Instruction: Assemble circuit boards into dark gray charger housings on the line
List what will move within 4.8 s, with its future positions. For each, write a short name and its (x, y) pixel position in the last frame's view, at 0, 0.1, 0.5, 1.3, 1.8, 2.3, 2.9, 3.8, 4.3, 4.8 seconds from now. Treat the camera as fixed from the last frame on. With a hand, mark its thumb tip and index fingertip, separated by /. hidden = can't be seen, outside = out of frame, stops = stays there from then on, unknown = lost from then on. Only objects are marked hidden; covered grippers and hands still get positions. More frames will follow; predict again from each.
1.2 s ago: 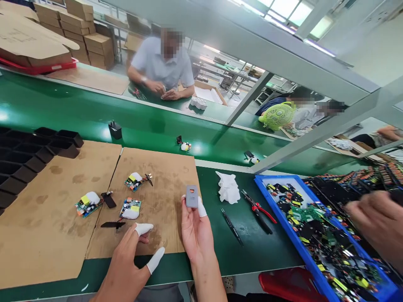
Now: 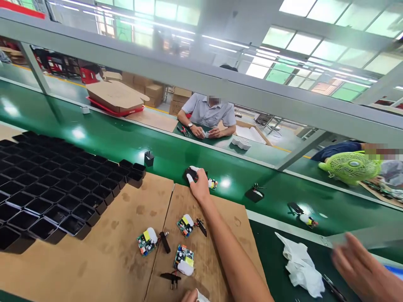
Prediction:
assembled dark gray charger: (190, 175) (188, 172) (156, 179) stops
circuit board with white pad and plug cover: (212, 184) (212, 184) (202, 180) (203, 159) (204, 183) (233, 220) (234, 230) outside outside (212, 299)
empty dark gray charger housing: (135, 178) (135, 178) (135, 178) (135, 178) (130, 183) (226, 277) outside (230, 289) (228, 292) (226, 291)
right hand: (188, 170)/(191, 167) (184, 169)/(187, 165) (198, 167)/(200, 162) (202, 163)/(200, 163) (204, 212)/(205, 197) (254, 259)/(253, 232) (254, 264)/(255, 240) outside/(262, 276) unknown

